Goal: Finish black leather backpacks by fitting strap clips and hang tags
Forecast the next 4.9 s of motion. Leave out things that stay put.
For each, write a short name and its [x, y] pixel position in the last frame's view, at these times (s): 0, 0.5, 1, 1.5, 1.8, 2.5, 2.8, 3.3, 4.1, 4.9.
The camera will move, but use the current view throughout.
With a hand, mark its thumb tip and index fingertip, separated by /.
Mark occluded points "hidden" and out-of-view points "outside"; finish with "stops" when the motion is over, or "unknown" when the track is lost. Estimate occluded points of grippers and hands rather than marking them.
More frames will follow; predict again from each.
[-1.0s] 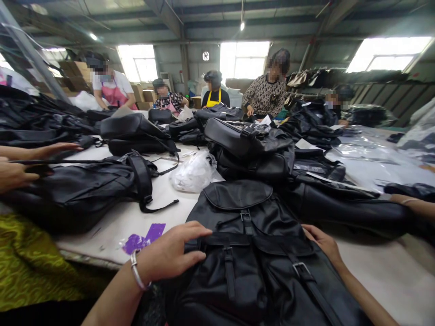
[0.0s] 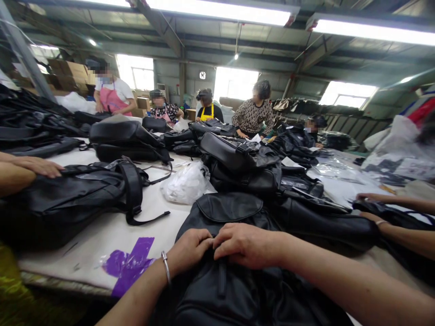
black leather backpack with buckled pockets: [238, 270] [239, 265] [242, 265] [243, 264] [241, 264] [242, 265] [240, 268] [225, 256] [226, 252] [233, 240]
left hand: [214, 240]/[213, 250] [223, 288]/[213, 290] [222, 274]/[218, 282] [227, 293]/[227, 284] [225, 292]/[230, 285] [217, 285]/[232, 288] [222, 243]/[224, 247] [222, 209]/[225, 213] [219, 210]/[223, 215] [216, 216]/[218, 208]
right hand: [231, 263]/[215, 263] [232, 271]/[219, 260] [234, 278]/[221, 265] [235, 240]/[237, 237] [246, 273]/[222, 239] [232, 242]/[229, 242] [222, 241]/[228, 247] [229, 251]/[216, 258] [229, 245]/[214, 248] [215, 215]/[224, 221]

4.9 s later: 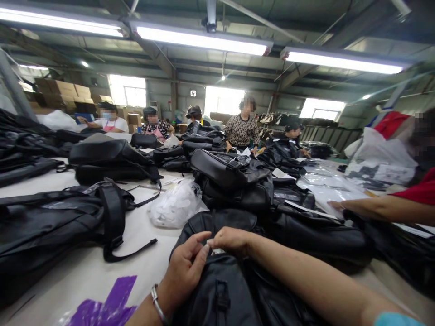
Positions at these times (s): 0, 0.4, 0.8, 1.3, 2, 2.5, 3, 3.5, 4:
black leather backpack with buckled pockets: [228, 276] [229, 274] [223, 292] [222, 299] [213, 314] [207, 313] [214, 309] [218, 306] [218, 310]
left hand: [207, 248]/[210, 236] [208, 261]/[212, 249] [205, 244]/[206, 234] [206, 243]/[208, 233] [211, 246]/[215, 237] [214, 250]/[218, 240] [201, 248]/[207, 245] [199, 257]/[203, 252] outside
right hand: [207, 245]/[218, 250] [208, 232]/[219, 242] [215, 247]/[210, 257] [203, 271]/[201, 276] [228, 299]/[204, 308] [218, 310]/outside [208, 248]/[197, 287] [200, 269]/[207, 278] [208, 282]/[204, 285]

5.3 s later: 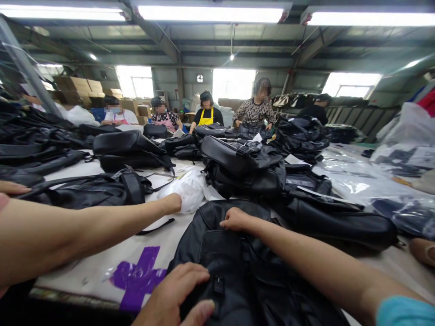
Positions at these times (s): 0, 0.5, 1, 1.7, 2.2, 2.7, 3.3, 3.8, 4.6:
black leather backpack with buckled pockets: [237, 270] [242, 278] [243, 274] [239, 274] [240, 276] stops
left hand: [212, 310]/[217, 279] [221, 309]/[226, 283] [220, 286]/[220, 296] [220, 277]/[220, 292] [227, 294]/[231, 299] [225, 287]/[228, 299] [227, 284]/[222, 298] [226, 282]/[221, 297] [226, 286]/[221, 297]
right hand: [221, 226]/[229, 228] [225, 254]/[222, 254] [232, 258]/[228, 254] [227, 301]/[234, 295] [226, 244]/[229, 265] [231, 238]/[231, 260] [236, 242]/[238, 261] [236, 247]/[236, 265] [239, 253]/[237, 271]

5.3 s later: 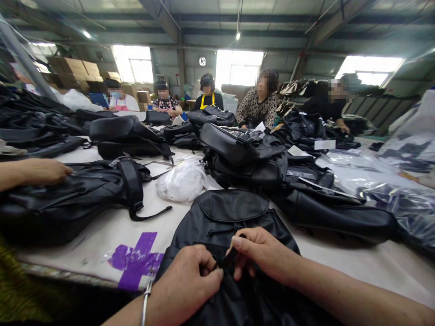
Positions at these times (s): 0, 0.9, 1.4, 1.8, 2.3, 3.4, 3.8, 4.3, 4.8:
left hand: [218, 272]/[209, 285] [216, 268]/[208, 281] [214, 273]/[212, 284] [199, 285]/[213, 261] [200, 279]/[208, 270] [203, 279]/[208, 283] [202, 278]/[209, 281] [203, 275]/[210, 277] [203, 275]/[209, 281]
right hand: [230, 239]/[230, 257] [231, 242]/[230, 259] [229, 293]/[225, 291] outside [236, 277]/[229, 279] [219, 256]/[217, 260] [221, 252]/[220, 255] [217, 263]/[213, 266] [219, 268]/[221, 265]

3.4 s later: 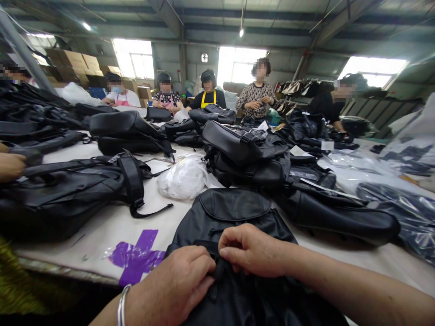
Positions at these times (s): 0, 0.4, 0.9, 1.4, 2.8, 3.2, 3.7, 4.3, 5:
black leather backpack with buckled pockets: [238, 264] [237, 264] [236, 265] [236, 263] [245, 258] [240, 260] [235, 265] stops
left hand: [207, 279]/[213, 283] [206, 278]/[213, 281] [207, 275]/[215, 277] [208, 275]/[213, 281] [205, 310]/[211, 276] [199, 297]/[203, 282] [202, 311]/[208, 283] [211, 276]/[211, 279] [219, 263]/[213, 269]
right hand: [223, 256]/[221, 260] [226, 251]/[224, 255] [222, 264]/[217, 266] [223, 268]/[225, 265] [244, 266]/[235, 268] [231, 278]/[221, 277] [228, 280]/[216, 267] [221, 243]/[220, 246] [228, 230]/[226, 244]

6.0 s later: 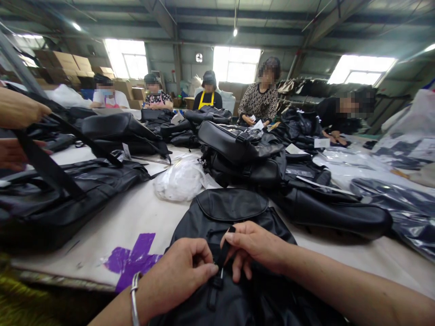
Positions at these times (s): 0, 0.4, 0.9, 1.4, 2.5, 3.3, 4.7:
left hand: [216, 269]/[210, 273] [214, 269]/[210, 273] [205, 270]/[207, 274] [200, 278]/[201, 279] [204, 279]/[208, 288] [203, 276]/[204, 286] unknown
right hand: [223, 237]/[223, 252] [223, 247]/[224, 261] [231, 310]/[231, 310] [226, 288]/[243, 306] [217, 253]/[218, 257] [223, 260]/[216, 263] [240, 253]/[226, 239]

